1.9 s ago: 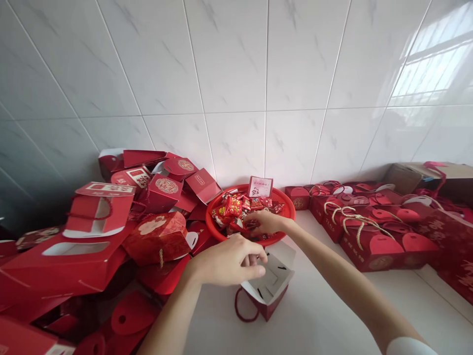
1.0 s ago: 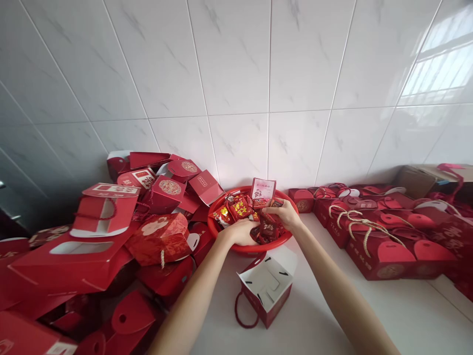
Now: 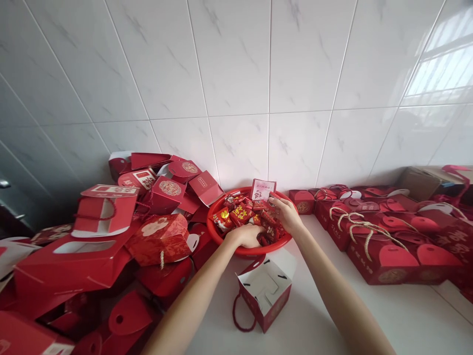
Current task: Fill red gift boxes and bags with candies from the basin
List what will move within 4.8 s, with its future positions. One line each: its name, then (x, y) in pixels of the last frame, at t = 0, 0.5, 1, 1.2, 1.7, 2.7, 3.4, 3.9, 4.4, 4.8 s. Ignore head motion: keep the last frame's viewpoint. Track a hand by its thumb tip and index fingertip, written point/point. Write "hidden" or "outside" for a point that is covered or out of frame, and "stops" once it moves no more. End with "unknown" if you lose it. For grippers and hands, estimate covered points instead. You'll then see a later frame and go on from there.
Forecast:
left hand: (258, 249)/(266, 241) (257, 238)/(266, 219) (257, 230)/(261, 213) (255, 213)/(259, 201) (253, 203)/(253, 201) (259, 211)/(265, 204) (241, 242)/(251, 235) (251, 217)/(250, 211) (249, 216)/(250, 213) (252, 240)/(245, 235)
right hand: (267, 198)/(267, 200) (270, 197)/(271, 199) (270, 198)/(269, 199) (268, 198)/(267, 197) (265, 201)/(265, 202) (277, 192)/(275, 195) (275, 194)/(274, 195) stops

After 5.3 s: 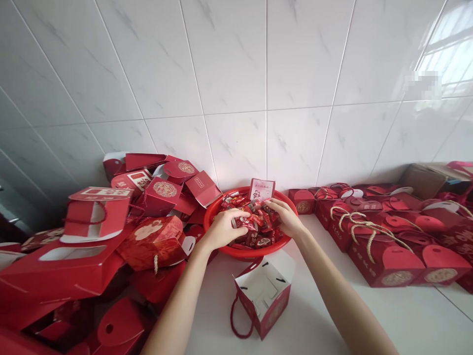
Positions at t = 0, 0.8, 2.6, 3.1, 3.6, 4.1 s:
small red gift box with round gold emblem: (264, 298) (264, 298) (266, 314) (264, 318) stops
handful of red wrapped candies: (268, 211) (268, 221) (266, 305) hidden hidden hidden
left hand: (245, 228)/(251, 216) (250, 231)/(250, 230) (251, 317)/(241, 297) (249, 301)/(255, 287) (269, 295)/(258, 293) (267, 313)/(264, 291)
right hand: (264, 201)/(260, 203) (260, 223)/(263, 226) (287, 304)/(286, 287) (276, 351)/(270, 327) (272, 303)/(272, 265) (283, 276)/(293, 290)

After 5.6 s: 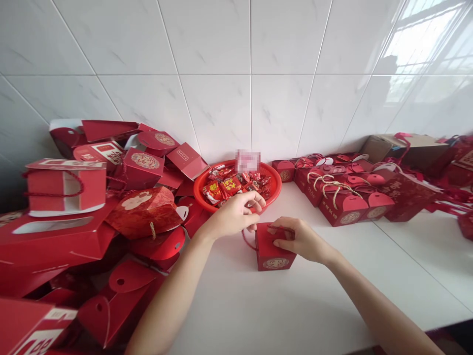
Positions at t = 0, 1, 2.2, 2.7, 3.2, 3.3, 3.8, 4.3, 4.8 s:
small red gift box with round gold emblem: (275, 248) (282, 236) (397, 224) stops
red gift box with white label and cord handles: (67, 186) (67, 186) (67, 186) (67, 186) (72, 194) (73, 196) (119, 155) (249, 224) (232, 280)
left hand: (259, 220)/(262, 212) (282, 230)/(272, 212) (243, 212)/(243, 206) (164, 166)/(163, 161) unknown
right hand: (277, 243)/(270, 236) (277, 206)/(283, 210) unknown

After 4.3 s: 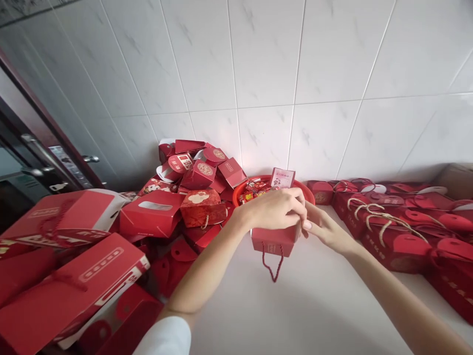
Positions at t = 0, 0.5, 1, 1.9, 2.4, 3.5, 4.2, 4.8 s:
red gift box with white label and cord handles: (276, 233) (255, 280) (258, 280) (261, 268) (269, 260) (273, 262) stops
handful of red and gold wrapped candies: hidden hidden hidden hidden hidden (282, 197) (292, 190) (298, 187)
left hand: (297, 215)/(302, 231) (296, 235)/(301, 240) (265, 233)/(255, 250) (247, 270)/(257, 234) (255, 242)/(261, 226) (270, 197)/(274, 182) (267, 192)/(273, 186) (276, 198)/(275, 194)
right hand: (298, 220)/(289, 214) (286, 260)/(284, 254) (255, 270)/(271, 281) (282, 268)/(294, 260) (295, 255)/(304, 251) (278, 190)/(278, 198) (293, 186)/(291, 185) (296, 182)/(297, 182)

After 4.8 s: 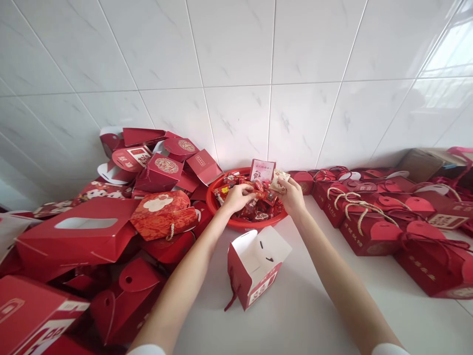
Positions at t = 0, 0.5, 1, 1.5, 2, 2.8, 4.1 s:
handful of red and gold wrapped candies: (279, 182) (278, 183) (268, 190) (264, 193) (266, 188) stops
left hand: (256, 195)/(255, 191) (251, 185)/(250, 189) (253, 183)/(252, 183) (257, 191)/(263, 189) (252, 184)/(255, 177) (248, 200)/(247, 195) (248, 243)/(247, 243)
right hand: (276, 177)/(278, 176) (275, 178)/(274, 176) (262, 187)/(262, 183) (254, 192)/(261, 193) (260, 187)/(261, 185) (264, 188)/(267, 176) (266, 189)/(267, 176)

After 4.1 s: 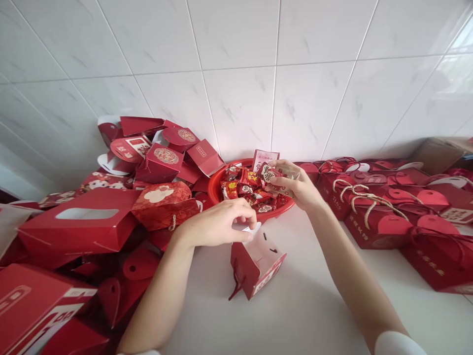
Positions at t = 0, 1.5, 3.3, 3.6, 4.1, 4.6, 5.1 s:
red gift box with white label and cord handles: (256, 264) (275, 272) stops
handful of red and gold wrapped candies: (270, 177) (273, 275) (273, 275) hidden hidden hidden hidden
left hand: (250, 235)/(249, 235) (242, 248)/(241, 245) unknown
right hand: (269, 180)/(270, 166) (279, 267)/(265, 257) (282, 256)/(267, 256) (284, 268)/(275, 259) (293, 258)/(288, 252) (299, 258)/(306, 260) (283, 266)/(303, 257)

